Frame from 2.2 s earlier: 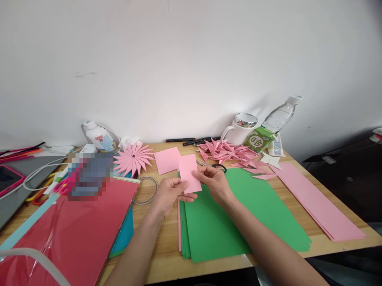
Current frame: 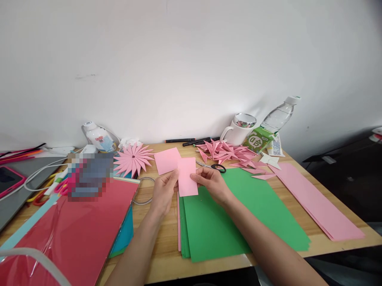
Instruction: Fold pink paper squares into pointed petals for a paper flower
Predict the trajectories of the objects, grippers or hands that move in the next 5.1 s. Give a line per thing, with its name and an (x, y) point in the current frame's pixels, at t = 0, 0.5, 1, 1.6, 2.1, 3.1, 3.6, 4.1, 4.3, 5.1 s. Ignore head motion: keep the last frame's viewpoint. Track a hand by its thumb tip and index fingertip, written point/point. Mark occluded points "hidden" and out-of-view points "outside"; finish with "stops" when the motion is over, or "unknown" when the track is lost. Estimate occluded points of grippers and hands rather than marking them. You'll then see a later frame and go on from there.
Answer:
pink paper square: (187, 176) (193, 198) (192, 197) (189, 185) (195, 183) (199, 183) (193, 177) (182, 176) (180, 173) (183, 164)
left hand: (183, 172)/(187, 176) (191, 188)/(180, 197) (187, 190)/(178, 196) (182, 180)/(182, 192) (185, 185)/(185, 195) (201, 198)/(196, 168) (194, 183)/(183, 161) (185, 180)/(183, 171) (182, 177)/(180, 170) (191, 179)/(188, 171)
right hand: (191, 176)/(195, 179) (190, 182)/(190, 165) (189, 186)/(190, 183) (201, 165)/(199, 168) (199, 168)/(201, 174) (200, 167)/(200, 165) (196, 179)/(190, 162) (194, 175)/(195, 159) (191, 184)/(185, 182) (188, 185)/(187, 181)

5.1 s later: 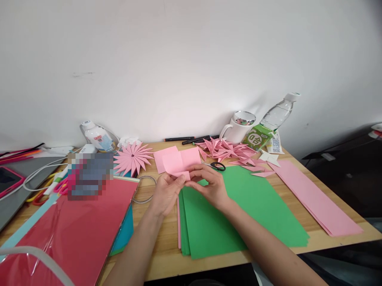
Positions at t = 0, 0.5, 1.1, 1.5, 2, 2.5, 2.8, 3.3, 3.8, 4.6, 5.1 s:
left hand: (190, 178)/(187, 169) (188, 174)/(186, 170) (184, 173)/(182, 170) (185, 173)/(181, 171) (185, 174)/(180, 172) (187, 177)/(182, 167) (187, 177)/(182, 168) (187, 177)/(182, 167) (185, 176)/(179, 169) (186, 175)/(183, 170) (186, 175)/(182, 171)
right hand: (187, 184)/(186, 180) (185, 181)/(190, 167) (188, 176)/(190, 181) (186, 180)/(186, 181) (183, 187)/(186, 181) (183, 187)/(186, 181) (183, 184)/(187, 183) (183, 185)/(188, 184) (186, 182)/(190, 180) (189, 176)/(192, 173) (188, 177)/(192, 174)

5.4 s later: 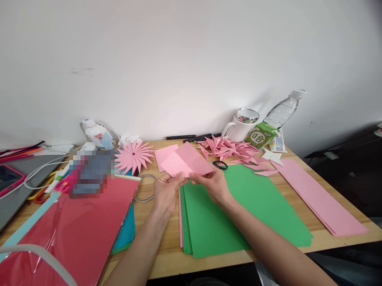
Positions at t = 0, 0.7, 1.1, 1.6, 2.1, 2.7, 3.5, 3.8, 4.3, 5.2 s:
pink paper square: (186, 161) (189, 164) (187, 164) (178, 159) (189, 162) (193, 159) (198, 165) (200, 164) (192, 163) (182, 168)
left hand: (187, 173)/(184, 170) (191, 175)/(186, 169) (189, 173)/(185, 169) (181, 170)/(175, 165) (190, 177)/(186, 174) (176, 167)/(171, 160) (191, 178)/(191, 169) (183, 176)/(189, 169) (188, 175)/(185, 165) (181, 168)/(180, 167)
right hand: (190, 177)/(193, 168) (188, 177)/(192, 172) (190, 176)/(195, 169) (193, 178)/(195, 165) (190, 176)/(194, 176) (192, 175)/(195, 175) (193, 170)/(193, 174) (204, 167)/(191, 174) (195, 172)/(193, 162) (194, 176)/(188, 169)

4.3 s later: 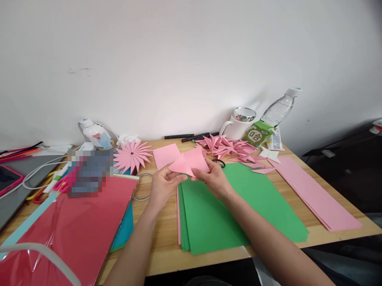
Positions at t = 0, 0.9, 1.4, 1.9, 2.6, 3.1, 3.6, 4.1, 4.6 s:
pink paper square: (189, 162) (180, 167) (185, 169) (184, 164) stops
left hand: (186, 174)/(183, 164) (179, 166)/(178, 166) (186, 174)/(184, 171) (184, 171)/(184, 167) (187, 173)/(183, 168) (190, 175)/(185, 175) (190, 173)/(188, 173) (191, 174)/(190, 171) (193, 176)/(190, 174)
right hand: (193, 171)/(191, 161) (192, 175)/(186, 168) (191, 187)/(187, 179) (188, 176)/(191, 180) (189, 177)/(192, 169) (188, 178)/(192, 169) (190, 173)/(196, 156) (191, 171)/(192, 162) (191, 170)/(192, 163)

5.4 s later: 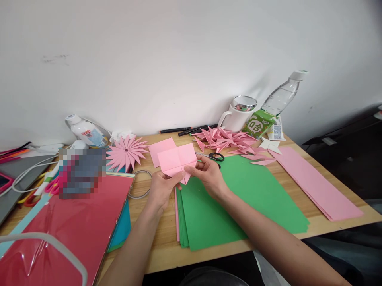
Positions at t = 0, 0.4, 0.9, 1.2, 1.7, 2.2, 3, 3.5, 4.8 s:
pink paper square: (178, 162) (172, 159) (172, 158) (171, 158) (175, 160) (181, 162) (178, 160) stops
left hand: (188, 172)/(185, 170) (183, 171)/(177, 171) (183, 171)/(178, 170) (183, 169)/(178, 169) (185, 170)/(181, 173) (187, 173)/(184, 174) (184, 170)/(182, 171) (184, 171)/(183, 172) (185, 172)/(180, 176)
right hand: (186, 168)/(187, 158) (183, 180)/(181, 166) (182, 179)/(181, 167) (182, 180)/(181, 168) (182, 176)/(182, 173) (185, 173)/(184, 167) (186, 172)/(183, 165) (181, 182)/(183, 172) (205, 153)/(208, 148)

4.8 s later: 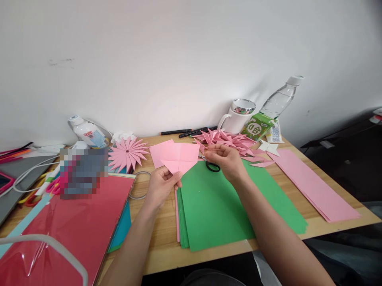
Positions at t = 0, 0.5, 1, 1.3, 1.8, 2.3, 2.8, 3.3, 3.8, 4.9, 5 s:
pink paper square: (180, 159) (200, 180) (207, 195) (209, 196) (206, 195) (204, 193) stops
left hand: (186, 173)/(181, 177) (193, 189)/(189, 192) (192, 187)/(193, 188) (200, 205)/(204, 205) (197, 204)/(205, 193) (200, 204)/(205, 202) (202, 205)/(206, 201) (206, 216)/(205, 200) (203, 207)/(207, 200) (203, 211)/(205, 203) (203, 210)/(205, 203)
right hand: (205, 154)/(208, 150) (214, 180)/(203, 183) (218, 201)/(207, 197) (222, 203)/(222, 205) (213, 207)/(215, 206) (210, 199)/(217, 201) (210, 196)/(215, 199) (210, 196)/(214, 199) (211, 196)/(214, 199) (211, 203)/(209, 201) (211, 203)/(208, 201)

